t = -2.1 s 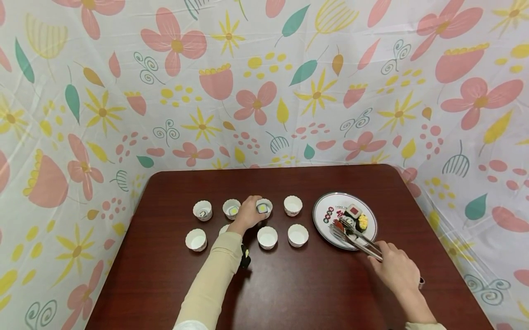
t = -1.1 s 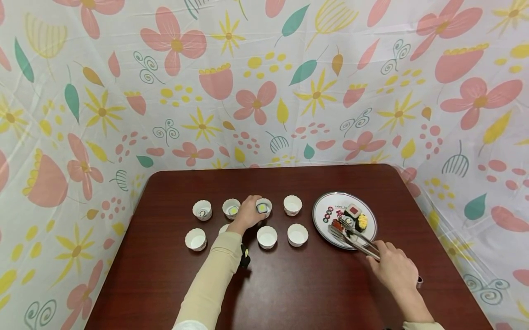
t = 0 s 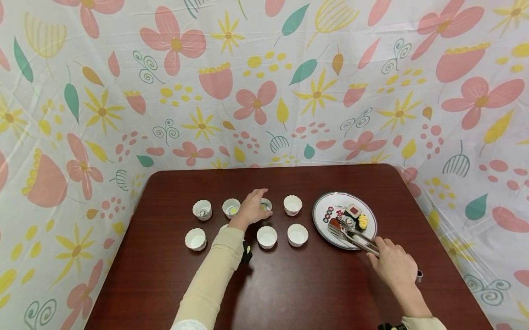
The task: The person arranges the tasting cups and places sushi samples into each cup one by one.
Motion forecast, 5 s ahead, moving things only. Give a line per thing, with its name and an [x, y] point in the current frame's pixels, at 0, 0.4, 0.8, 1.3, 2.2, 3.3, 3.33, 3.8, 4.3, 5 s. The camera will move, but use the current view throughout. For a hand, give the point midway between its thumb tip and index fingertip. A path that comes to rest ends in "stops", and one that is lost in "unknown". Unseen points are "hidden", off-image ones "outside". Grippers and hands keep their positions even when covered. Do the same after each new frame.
metal serving tongs: [369, 246] [370, 245] [370, 246] [370, 246] [371, 247] [356, 225] [355, 224] [342, 216] [331, 215] [325, 216]
sushi topped with red roe: [335, 225] [335, 225] [335, 225] [335, 225] [337, 223] [324, 205] [323, 204] [310, 198] [299, 198] [295, 201]
left hand: [278, 200] [290, 197] [300, 200] [303, 202] stops
right hand: [380, 250] [380, 250] [380, 250] [380, 250] [381, 249] [369, 229] [368, 228] [353, 219] [342, 218] [338, 218]

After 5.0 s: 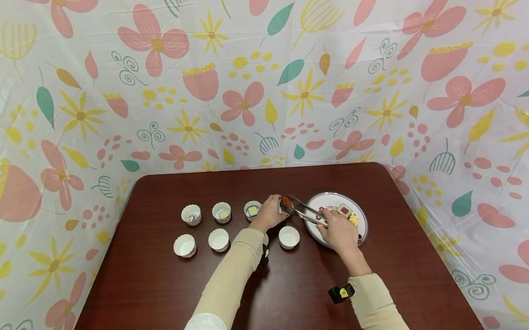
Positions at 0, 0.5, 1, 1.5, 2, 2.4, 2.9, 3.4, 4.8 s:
metal serving tongs: [316, 217] [316, 217] [325, 218] [344, 223] [361, 241] [374, 251] [379, 257] stops
right hand: [329, 219] [328, 220] [337, 219] [357, 227] [372, 243] [383, 255] [389, 261] stops

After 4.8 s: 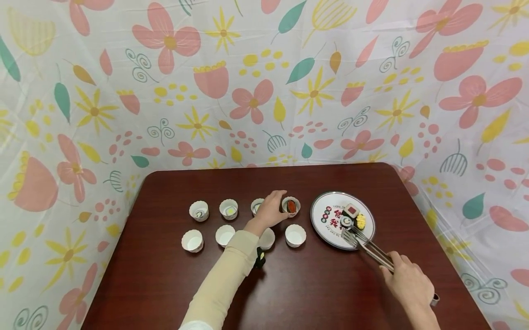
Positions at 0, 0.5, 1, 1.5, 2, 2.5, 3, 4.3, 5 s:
metal serving tongs: [384, 258] [382, 258] [381, 255] [379, 254] [378, 252] [375, 250] [374, 248] [364, 239] [336, 224]
small dark seaweed roll: hidden hidden hidden hidden hidden hidden hidden [327, 217] [300, 205]
left hand: [296, 202] [292, 209] [264, 219] [231, 226] [208, 231] [202, 239] stops
right hand: [394, 263] [392, 262] [391, 260] [390, 258] [389, 256] [385, 253] [384, 253] [373, 241] [347, 228]

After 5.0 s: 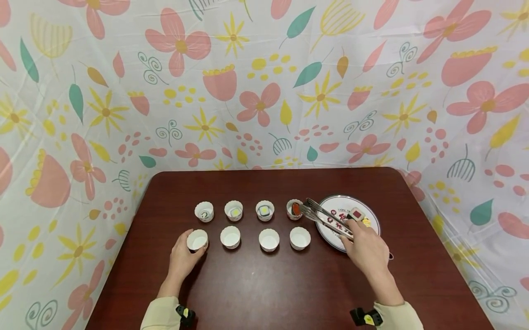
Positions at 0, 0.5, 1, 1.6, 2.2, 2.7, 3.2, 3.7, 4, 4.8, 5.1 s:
metal serving tongs: [341, 226] [316, 222] [290, 218] [261, 223] [239, 229] [230, 232] [228, 234] [229, 234] [232, 235] [260, 225] [270, 224]
small dark seaweed roll: [305, 207] [282, 205] [256, 205] [226, 216] [205, 228] [197, 233] [196, 237] [196, 242] stops
right hand: [352, 231] [328, 226] [304, 221] [275, 225] [252, 230] [242, 233] [241, 235] [242, 235] [245, 235] [271, 227] [283, 225]

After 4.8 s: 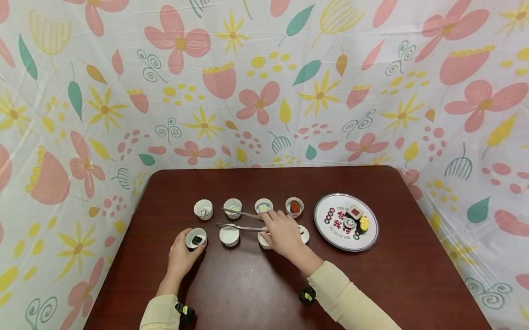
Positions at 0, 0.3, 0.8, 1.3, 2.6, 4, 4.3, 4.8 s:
metal serving tongs: [259, 223] [269, 222] [299, 224] [324, 228] [377, 245] [377, 230] stops
right hand: [270, 225] [282, 223] [309, 224] [336, 232] [388, 248] [388, 233] stops

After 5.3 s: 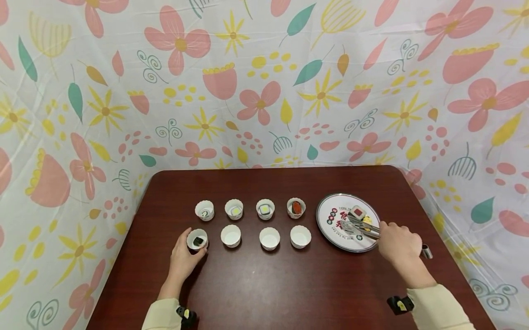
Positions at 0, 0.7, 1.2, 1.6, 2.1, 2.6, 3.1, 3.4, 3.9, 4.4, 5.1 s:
metal serving tongs: [384, 235] [382, 237] [381, 236] [380, 234] [375, 231] [359, 225] [339, 221] [323, 221] [297, 222] [275, 231] [263, 236]
round maki roll with white rice top: [349, 223] [345, 221] [343, 218] [340, 216] [335, 213] [321, 210] [302, 208] [288, 209] [262, 214] [241, 226] [231, 234]
left hand: [207, 239] [207, 231] [227, 228] [237, 230] [240, 233] stops
right hand: [390, 235] [388, 238] [388, 237] [387, 237] [382, 233] [367, 227] [349, 223] [334, 224] [308, 225] [288, 233] [277, 238]

